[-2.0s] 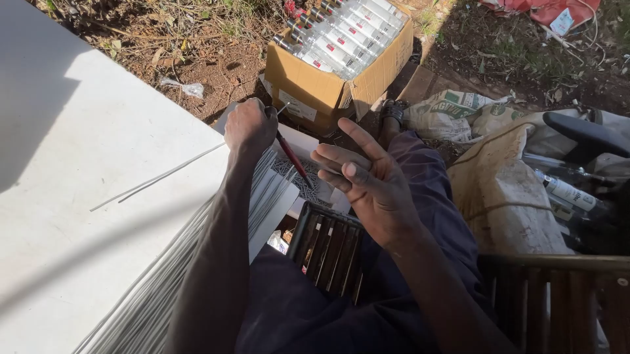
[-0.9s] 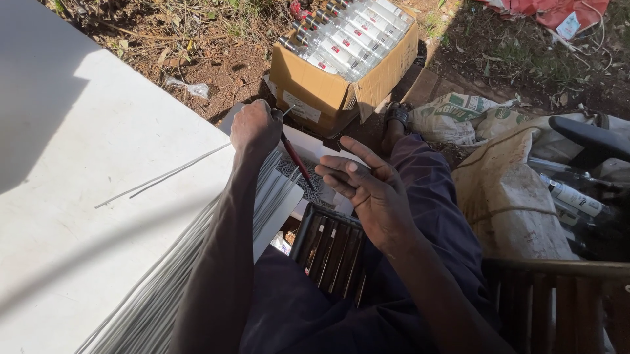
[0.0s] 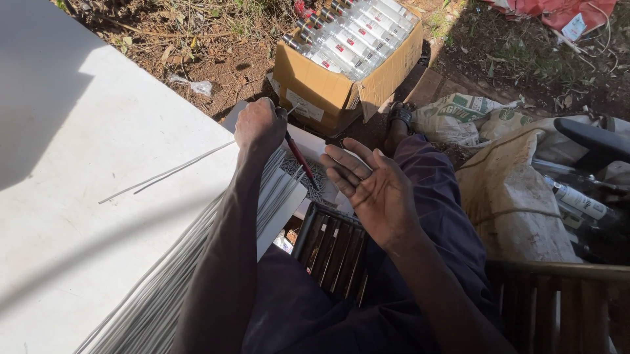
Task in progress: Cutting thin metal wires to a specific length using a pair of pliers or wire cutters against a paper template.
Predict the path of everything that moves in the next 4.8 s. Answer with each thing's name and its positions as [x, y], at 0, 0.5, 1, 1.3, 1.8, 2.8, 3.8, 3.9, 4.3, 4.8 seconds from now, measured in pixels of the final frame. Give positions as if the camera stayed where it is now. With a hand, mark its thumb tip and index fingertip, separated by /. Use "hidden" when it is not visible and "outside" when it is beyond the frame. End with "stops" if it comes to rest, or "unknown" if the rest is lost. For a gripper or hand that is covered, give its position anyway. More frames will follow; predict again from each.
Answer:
red-handled pliers: [291, 144] [292, 145] [291, 143] [293, 143] [292, 137] [306, 135] [304, 137] [307, 135] [301, 160] [309, 121]
pair of thin metal wires: [202, 157] [202, 157] [202, 157] [206, 158] [215, 166] [195, 160] [204, 157] stops
left hand: [279, 116]/[275, 123] [281, 114]/[274, 123] [280, 114]/[274, 123] [280, 112]/[274, 120] [270, 104]/[275, 113] [248, 134]/[257, 131] [256, 128]/[262, 133] [252, 129]/[257, 137] [253, 132]/[257, 133] [255, 131]/[258, 130]
right hand: [375, 155]/[347, 139] [350, 172]/[346, 143] [344, 174]/[343, 147] [304, 183]/[312, 141] [295, 155]/[301, 166] [302, 139]/[309, 157] [309, 134]/[297, 150] [307, 137]/[305, 155] [298, 152]/[295, 172] [314, 123]/[294, 116]

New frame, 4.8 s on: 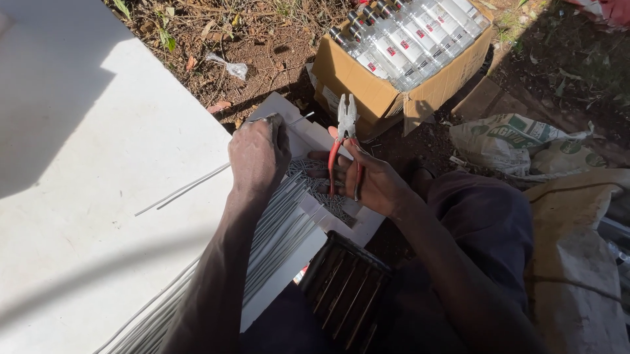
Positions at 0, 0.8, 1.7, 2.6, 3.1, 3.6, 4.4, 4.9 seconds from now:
red-handled pliers: [345, 140] [381, 130] [353, 104] [366, 99] [362, 104] [352, 101] [374, 103] [343, 137]
pair of thin metal wires: [225, 166] [235, 164] [273, 162] [260, 147] [276, 157] [285, 163] [235, 151] [238, 168]
left hand: [284, 142]/[287, 143] [298, 138]/[296, 143] [343, 180]/[344, 165] [327, 162]/[323, 161] [340, 168]/[331, 170] [348, 187]/[337, 175] [293, 120]/[296, 123] [286, 127]/[284, 131]
right hand: [350, 145]/[329, 129] [377, 134]/[372, 119] [393, 100]/[347, 82] [410, 99]/[358, 78] [409, 103]/[353, 81] [397, 94]/[342, 76] [357, 117]/[358, 87] [339, 148]/[354, 153]

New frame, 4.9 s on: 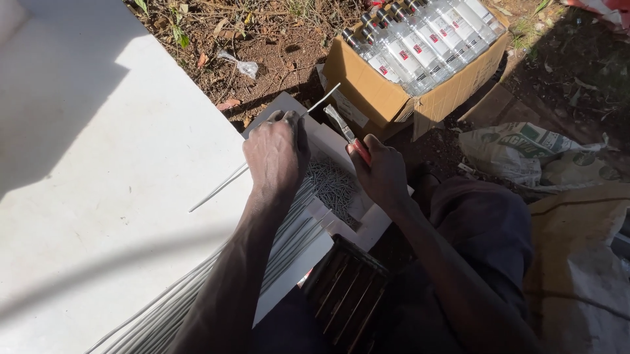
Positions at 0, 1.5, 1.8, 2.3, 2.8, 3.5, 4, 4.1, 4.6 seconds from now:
red-handled pliers: [352, 140] [352, 135] [351, 135] [352, 135] [349, 138] [360, 143] [352, 151] [362, 142] [348, 160]
pair of thin metal wires: [246, 167] [259, 183] [258, 184] [260, 183] [256, 186] [256, 183] [256, 179] [256, 170] [251, 164]
left hand: [295, 127]/[293, 132] [315, 150]/[308, 159] [316, 148]/[308, 158] [314, 150]/[311, 153] [310, 150]/[308, 158] [310, 151]/[309, 156] [308, 149]/[309, 147] [304, 153]/[305, 156] [294, 151]/[295, 156]
right hand: [348, 150]/[363, 156] [337, 140]/[344, 163] [346, 142]/[354, 161] [346, 142]/[354, 162] [340, 152]/[348, 169] [345, 145]/[360, 172] [346, 145]/[341, 181] [358, 151]/[369, 154] [347, 152]/[333, 167]

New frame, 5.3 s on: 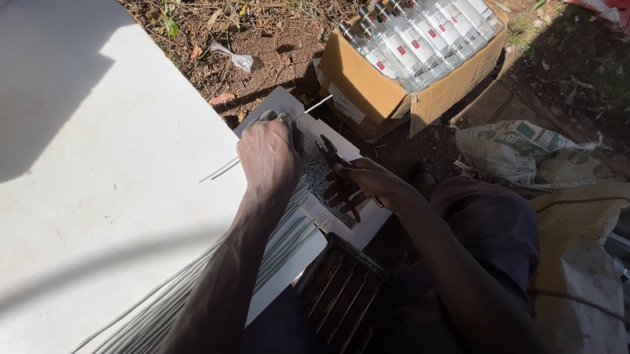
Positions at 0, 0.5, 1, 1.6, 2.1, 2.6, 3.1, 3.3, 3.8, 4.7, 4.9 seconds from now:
red-handled pliers: [340, 169] [338, 139] [341, 135] [338, 138] [335, 149] [334, 157] [337, 151] [342, 149] [338, 139] [336, 131] [336, 132]
pair of thin metal wires: [266, 139] [282, 145] [290, 146] [285, 144] [276, 147] [266, 149] [282, 130] [299, 112] [315, 117] stops
left hand: [289, 140]/[288, 139] [297, 151]/[294, 153] [305, 151]/[303, 153] [306, 152]/[303, 153] [305, 145]/[300, 146] [295, 144]/[293, 133] [292, 145]/[287, 139] [288, 137]/[289, 134] [296, 149]/[300, 145] [304, 148]/[309, 148] [304, 147]/[308, 145]
right hand: [327, 165]/[330, 176] [341, 152]/[350, 163] [335, 147]/[341, 167] [324, 141]/[333, 168] [337, 144]/[323, 170] [331, 154]/[322, 173] [328, 162]/[327, 164] [338, 158]/[344, 158] [337, 146]/[343, 168] [334, 145]/[335, 159] [333, 145]/[333, 156]

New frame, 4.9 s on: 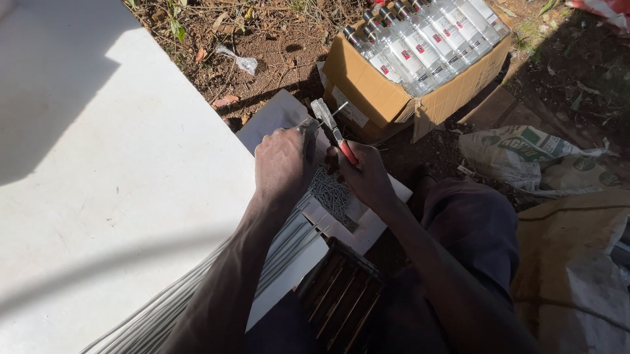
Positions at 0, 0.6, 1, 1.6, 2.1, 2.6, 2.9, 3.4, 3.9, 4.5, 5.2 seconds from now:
red-handled pliers: [338, 137] [337, 139] [337, 139] [336, 151] [341, 139] [341, 156] [341, 157] [343, 163] [340, 148] [345, 142] [366, 131]
pair of thin metal wires: [320, 126] [320, 126] [322, 128] [314, 127] [313, 122] [307, 119] [308, 126] [307, 124] [320, 129] [327, 135] [340, 127]
left hand: [306, 152]/[310, 150] [304, 152]/[306, 157] [304, 155]/[307, 157] [303, 152]/[308, 151] [299, 156]/[301, 156] [306, 146]/[295, 144] [300, 153]/[296, 152] [302, 146]/[300, 139] [301, 156]/[302, 153] [319, 153]/[314, 154] [321, 150]/[325, 155]
right hand: [335, 150]/[334, 161] [337, 151]/[342, 164] [340, 156]/[349, 164] [337, 147]/[341, 176] [347, 148]/[353, 144] [342, 165]/[331, 175] [336, 157]/[322, 162] [329, 164]/[334, 187] [339, 154]/[353, 172] [340, 153]/[353, 168] [352, 136]/[360, 157]

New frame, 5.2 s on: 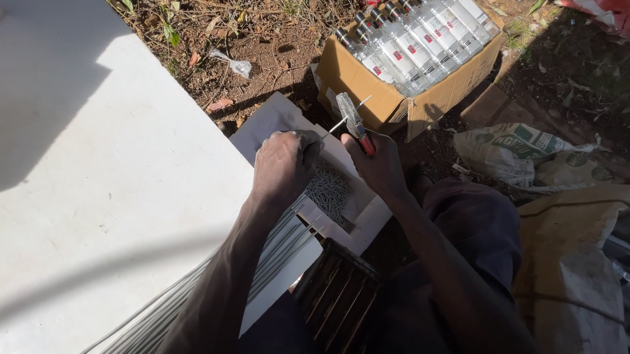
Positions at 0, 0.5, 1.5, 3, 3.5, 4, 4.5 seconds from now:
red-handled pliers: [358, 132] [353, 139] [336, 163] [329, 155] [327, 150] [330, 160] [331, 159]
pair of thin metal wires: [333, 129] [326, 119] [303, 126] [331, 130] [325, 127] [312, 123] hidden
left hand: [314, 151]/[318, 156] [304, 146]/[306, 148] [287, 150]/[291, 149] [310, 152]/[309, 159] [303, 154]/[302, 161] [300, 146]/[310, 143] [298, 147]/[302, 150]
right hand: [345, 137]/[353, 158] [343, 140]/[353, 167] [331, 160]/[323, 180] [317, 172]/[331, 191] [323, 160]/[330, 181] [329, 156]/[323, 186] [327, 165]/[329, 181]

